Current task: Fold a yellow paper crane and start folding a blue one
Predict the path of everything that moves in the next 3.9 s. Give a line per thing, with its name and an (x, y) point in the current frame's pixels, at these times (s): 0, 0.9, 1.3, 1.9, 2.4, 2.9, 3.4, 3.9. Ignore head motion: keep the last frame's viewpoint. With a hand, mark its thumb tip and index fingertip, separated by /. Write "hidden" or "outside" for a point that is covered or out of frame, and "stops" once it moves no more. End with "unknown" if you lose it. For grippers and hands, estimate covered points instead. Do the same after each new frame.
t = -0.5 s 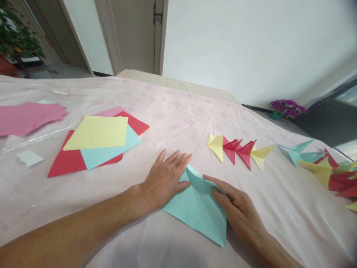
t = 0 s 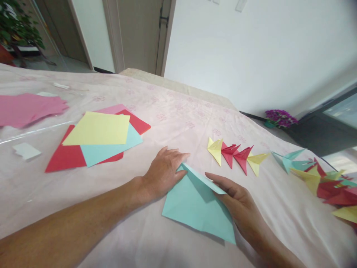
light blue origami paper: (198, 205) (195, 203) (196, 207) (197, 185) (192, 178) (197, 188) (195, 191) (194, 192)
left hand: (185, 170)/(191, 156) (183, 172)/(182, 175) (178, 177)/(187, 178) (181, 159)/(173, 171) (177, 156)/(175, 165) (178, 165)/(181, 165) (174, 164)/(181, 167) (173, 170)/(178, 170)
right hand: (211, 190)/(205, 176) (222, 203)/(209, 182) (216, 213)/(206, 196) (224, 193)/(223, 173) (216, 190)/(207, 185) (216, 175)/(223, 151) (208, 175)/(200, 175) (207, 176)/(200, 175)

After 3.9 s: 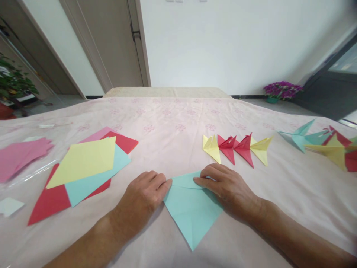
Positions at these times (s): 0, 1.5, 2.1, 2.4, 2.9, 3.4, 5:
light blue origami paper: (192, 206) (193, 203) (192, 202) (190, 200) (181, 237) (163, 243) (164, 262)
left hand: (164, 187)/(171, 184) (163, 194)/(174, 180) (161, 192)/(171, 182) (151, 190)/(158, 185) (135, 221)/(142, 193) (142, 228)/(130, 184) (150, 252)/(156, 238)
right hand: (204, 183)/(196, 183) (204, 182)/(194, 175) (206, 181)/(194, 169) (210, 178)/(198, 168) (242, 257)/(231, 259) outside/(182, 258) outside

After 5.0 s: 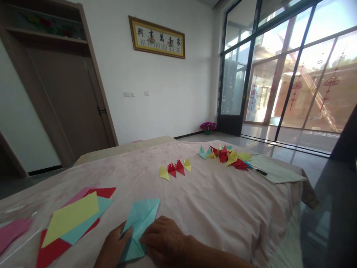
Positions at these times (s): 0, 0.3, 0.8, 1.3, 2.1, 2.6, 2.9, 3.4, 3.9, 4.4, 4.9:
light blue origami paper: (139, 223) (130, 235) (132, 231) (138, 228) (140, 231) (143, 231) (144, 231) (144, 231) (144, 231) (136, 235) (133, 237)
left hand: (133, 226)/(135, 227) (125, 233)/(125, 238) (131, 215)/(128, 203) (138, 211)/(139, 197) (141, 211)/(143, 212) (141, 214)/(145, 215) (141, 217)/(145, 217) (142, 219)/(147, 215) (143, 220)/(148, 215) (132, 221)/(139, 215) (124, 234)/(133, 225)
right hand: (148, 250)/(143, 248) (155, 256)/(144, 254) (166, 218)/(157, 219) (164, 222)/(154, 219) (165, 221)/(156, 218) (166, 220)/(156, 216) (166, 220)/(157, 218) (166, 218)/(158, 217) (165, 218)/(159, 218) (164, 217)/(154, 213) (165, 213)/(154, 212)

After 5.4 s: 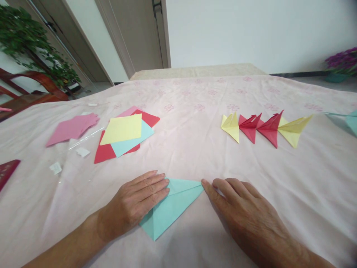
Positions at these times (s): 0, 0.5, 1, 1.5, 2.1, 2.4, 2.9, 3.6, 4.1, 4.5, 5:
light blue origami paper: (168, 202) (169, 202) (172, 202) (179, 197) (182, 206) (181, 208) (177, 217) (178, 200) (188, 151) (190, 150) (194, 153)
left hand: (156, 199)/(170, 193) (157, 201)/(171, 196) (157, 209)/(169, 200) (175, 196)/(168, 200) (171, 201)/(188, 191) (174, 219)/(190, 198) (173, 223)/(190, 201) (159, 228)/(180, 211) (196, 169)/(203, 149) (194, 168)/(203, 152) (194, 150)/(199, 146)
right hand: (225, 200)/(205, 185) (226, 200)/(205, 185) (225, 198)/(205, 184) (224, 200)/(206, 185) (221, 201)/(206, 188) (222, 203)/(207, 190) (188, 226)/(184, 190) (202, 185)/(206, 186) (220, 145)/(215, 151) (230, 158)/(218, 153) (220, 157)/(218, 154)

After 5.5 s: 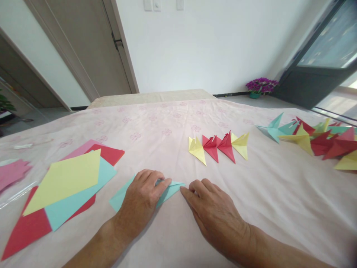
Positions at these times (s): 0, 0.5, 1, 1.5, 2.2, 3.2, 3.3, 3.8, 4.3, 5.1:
left hand: (163, 186)/(172, 181) (163, 186)/(169, 184) (163, 187)/(168, 187) (161, 188)/(172, 185) (161, 188)/(174, 185) (161, 189)/(171, 188) (161, 189)/(170, 188) (158, 188)/(169, 188) (158, 188)/(167, 190) (158, 187)/(170, 184)
right hand: (193, 203)/(185, 200) (195, 204)/(187, 199) (196, 206)/(186, 198) (197, 206)/(186, 199) (197, 207)/(185, 197) (186, 186)/(182, 188) (186, 185)/(183, 187) (185, 185)/(183, 189) (184, 186)/(184, 192) (186, 186)/(184, 188)

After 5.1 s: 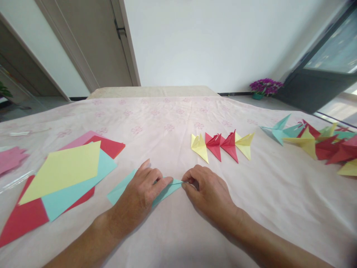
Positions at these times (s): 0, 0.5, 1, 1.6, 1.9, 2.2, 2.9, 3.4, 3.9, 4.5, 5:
light blue origami paper: (163, 193) (162, 193) (162, 194) (162, 194) (162, 194) (163, 195) (163, 195) (164, 193) (164, 193) (153, 193) (156, 189)
left hand: (160, 183)/(172, 181) (160, 183)/(173, 181) (161, 186)/(170, 185) (158, 185)/(166, 188) (158, 185)/(166, 189) (160, 184)/(173, 182) (161, 185)/(172, 183) (160, 187)/(171, 183) (161, 188)/(172, 183) (145, 185)/(155, 184) (150, 188)/(145, 194)
right hand: (188, 183)/(186, 185) (184, 184)/(187, 190) (185, 184)/(187, 190) (185, 183)/(187, 188) (184, 183)/(187, 189) (184, 183)/(187, 190) (186, 189)/(182, 187) (197, 190)/(189, 189) (194, 188)/(177, 176) (188, 193)/(178, 186) (186, 194)/(180, 188)

